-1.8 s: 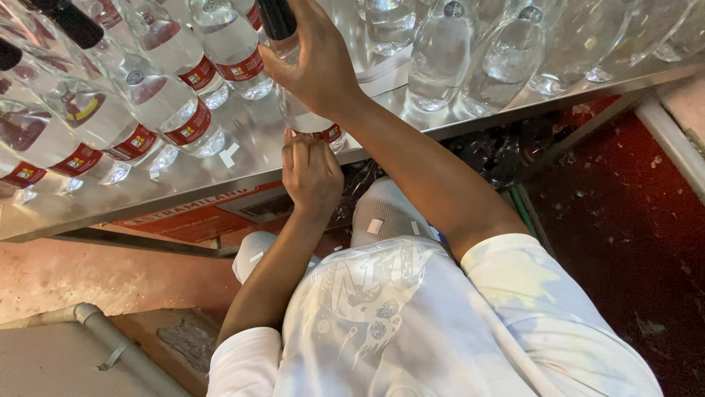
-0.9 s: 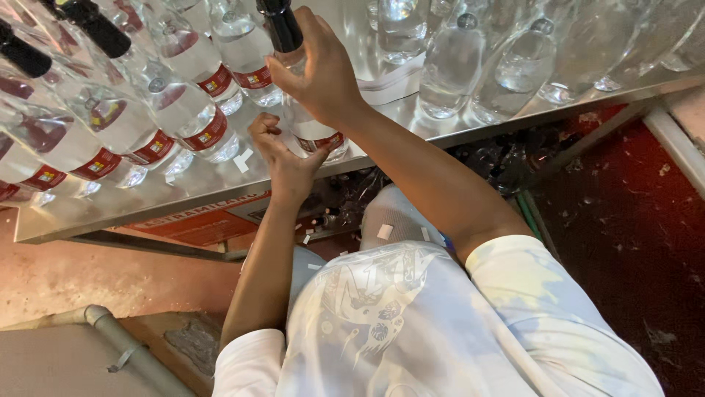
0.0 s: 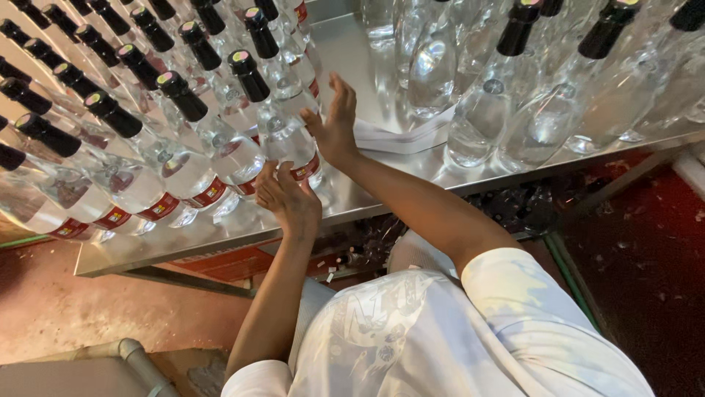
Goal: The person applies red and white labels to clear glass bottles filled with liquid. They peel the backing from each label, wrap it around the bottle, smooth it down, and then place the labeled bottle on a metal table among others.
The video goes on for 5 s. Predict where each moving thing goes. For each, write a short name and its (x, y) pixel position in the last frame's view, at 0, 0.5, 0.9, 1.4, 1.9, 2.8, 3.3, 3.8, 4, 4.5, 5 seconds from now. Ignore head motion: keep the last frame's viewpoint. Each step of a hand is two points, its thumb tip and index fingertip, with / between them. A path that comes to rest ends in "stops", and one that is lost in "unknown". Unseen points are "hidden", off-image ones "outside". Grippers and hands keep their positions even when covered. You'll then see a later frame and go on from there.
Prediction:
clear glass bottle with black cap: (483, 111) (483, 111) (483, 111) (483, 111) (483, 111) (482, 108) (387, 148) stops
red and white label strip: hidden hidden hidden (394, 137) (425, 167) (612, 78) (488, 76) (382, 120) (386, 144) (388, 156) (393, 168)
left hand: (305, 180)/(291, 167) (314, 177)/(288, 170) (379, 164)/(375, 154) (402, 138)/(400, 139) (397, 172)/(402, 175) (514, 101)/(481, 59) (382, 156)/(402, 118) (337, 144)/(355, 117) (340, 161)/(339, 154) (347, 189)/(344, 191) (365, 185)/(367, 183)
right hand: (302, 107)/(326, 75) (304, 118)/(311, 103) (487, 242)/(491, 247) (449, 221)/(448, 212) (444, 171)/(444, 172) (604, 100)/(613, 100) (495, 102)/(495, 92) (407, 110)/(397, 108) (427, 147)/(424, 134) (426, 180)/(431, 181) (421, 190)/(426, 192)

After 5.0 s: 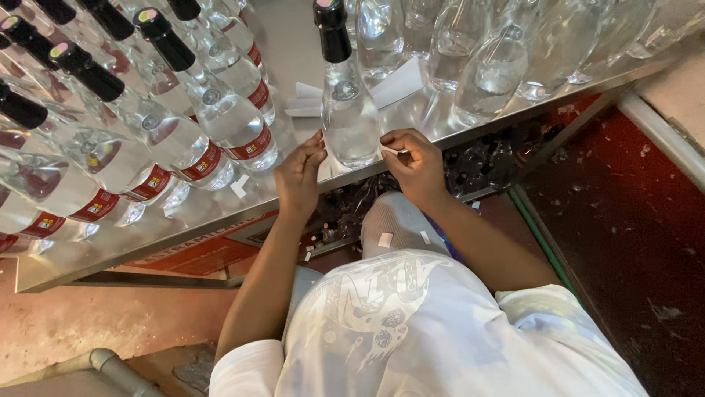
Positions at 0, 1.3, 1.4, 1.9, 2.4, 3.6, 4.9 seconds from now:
red and white label strip: (350, 130) (349, 149) (350, 149) (349, 149) (349, 150) (344, 148) (353, 147)
left hand: (324, 152)/(326, 149) (348, 153)/(318, 121) (349, 153)/(319, 121) (348, 153)/(319, 122) (347, 152)/(319, 122) (342, 150)/(319, 119) (348, 151)/(321, 120)
right hand: (382, 150)/(387, 152) (392, 125)/(392, 124) (388, 124)/(389, 125) (379, 130)/(387, 126) (382, 133)/(381, 130) (392, 64)/(372, 49) (406, 137)/(413, 132)

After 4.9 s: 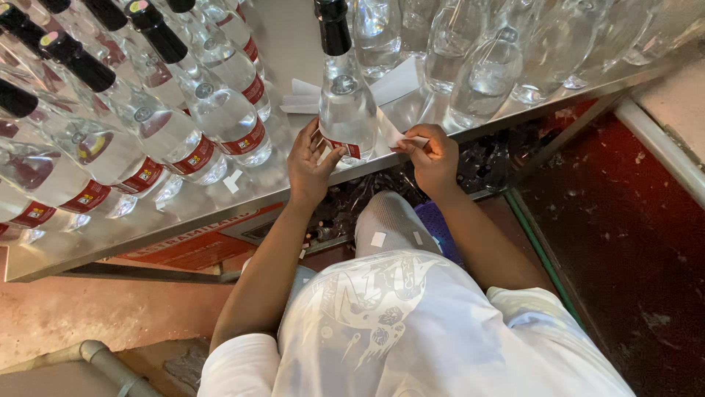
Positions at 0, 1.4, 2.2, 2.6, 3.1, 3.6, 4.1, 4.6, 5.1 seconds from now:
red and white label strip: (352, 146) (341, 110) (347, 110) (345, 110) (346, 110) (374, 100) (372, 108) (355, 119) (354, 133)
left hand: (347, 150)/(321, 118) (413, 106)/(408, 106) (426, 103)/(429, 104) (421, 102)/(427, 104) (420, 109)/(422, 106) (297, 90)/(303, 70) (315, 100)/(326, 81) (309, 139)/(304, 131) (338, 156)/(332, 154)
right hand: (405, 138)/(412, 133) (421, 138)/(422, 116) (429, 101)/(432, 98) (437, 99)/(431, 102) (442, 137)/(465, 94) (421, 102)/(419, 93) (417, 106)/(415, 107) (408, 130)/(413, 125) (386, 142)/(393, 144)

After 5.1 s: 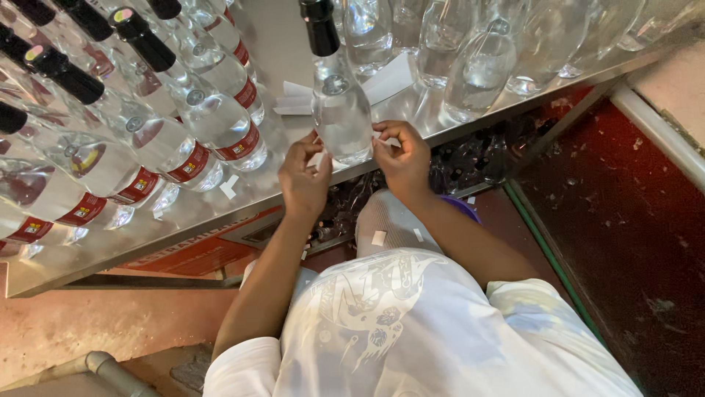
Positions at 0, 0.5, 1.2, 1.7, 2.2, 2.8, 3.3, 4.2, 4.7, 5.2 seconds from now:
clear glass bottle with black cap: (340, 107) (340, 107) (353, 91) (354, 92) (351, 94) (348, 92) (345, 92) (340, 99) (326, 128) (331, 128)
red and white label strip: (343, 130) (346, 154) (352, 150) (348, 146) (348, 149) (348, 148) (349, 149) (343, 149) (335, 148) (336, 147)
left hand: (328, 154)/(321, 153) (336, 147)/(319, 131) (344, 145)/(315, 124) (366, 152)/(314, 126) (370, 153)/(319, 130) (371, 153)/(320, 129) (371, 153)/(320, 127) (356, 149)/(308, 129) (340, 154)/(308, 140) (319, 159)/(317, 149)
right hand: (375, 138)/(382, 140) (384, 125)/(393, 126) (381, 128)/(388, 128) (379, 130)/(387, 129) (376, 131)/(383, 131) (371, 143)/(375, 135) (365, 138)/(371, 143) (299, 66)/(304, 52) (287, 58)/(297, 13) (286, 56)/(297, 20)

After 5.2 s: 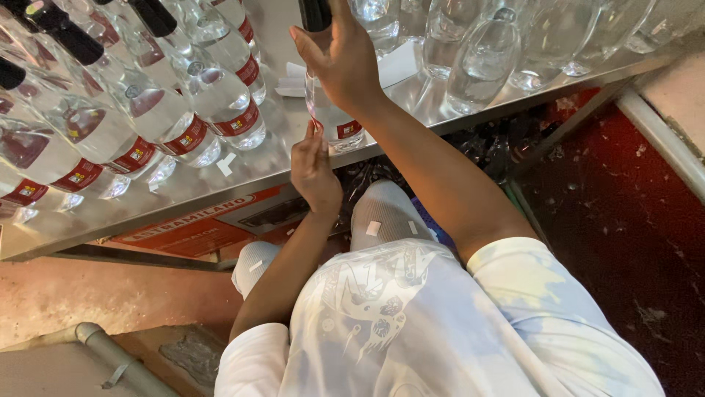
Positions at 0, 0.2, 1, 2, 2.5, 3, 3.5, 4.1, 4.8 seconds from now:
clear glass bottle with black cap: (332, 90) (330, 91) (327, 92) (326, 94) (326, 95) (326, 93) (325, 93) outside outside
red and white label strip: (339, 130) (338, 130) (337, 131) (335, 130) (335, 130) (336, 129) (335, 129) (296, 43) outside
left hand: (321, 143)/(320, 132) (313, 141)/(307, 135) (315, 140)/(320, 137) (332, 142)/(331, 137) (333, 141)/(334, 140) (347, 150)/(344, 139) (341, 128)/(313, 130) (334, 128)/(308, 102) (324, 115)/(325, 81)
right hand: (294, 32)/outside (293, 32)/outside (291, 34)/(299, 16) (293, 35)/(311, 43) (295, 35)/(307, 40) (295, 35)/(313, 42) (292, 46)/(302, 11) (267, 12)/outside outside

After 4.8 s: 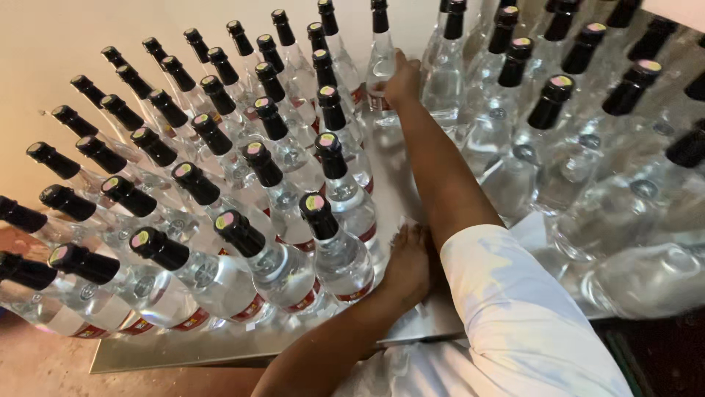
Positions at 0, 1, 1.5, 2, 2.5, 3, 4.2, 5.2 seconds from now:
clear glass bottle with black cap: (382, 68) (400, 100) stops
clear glass bottle with black cap: (652, 278) (652, 278) (652, 278) (652, 278) (652, 278) (598, 282) (491, 300) (458, 273)
red and white label strip: hidden (471, 266) (497, 283) (655, 290) (671, 260) (588, 293) (507, 305) (477, 305)
left hand: (422, 261)/(427, 226) (446, 261)/(450, 255) (455, 294)/(466, 284) (500, 292)/(533, 296) (604, 262)/(612, 252) (552, 316)/(538, 311) (480, 357)/(469, 335) (468, 323)/(426, 280)
right hand: (400, 52)/(399, 60) (484, 271)/(487, 245) (521, 294)/(519, 287) outside outside (575, 341)/(624, 291) (533, 311)/(535, 306) (531, 308)/(528, 306)

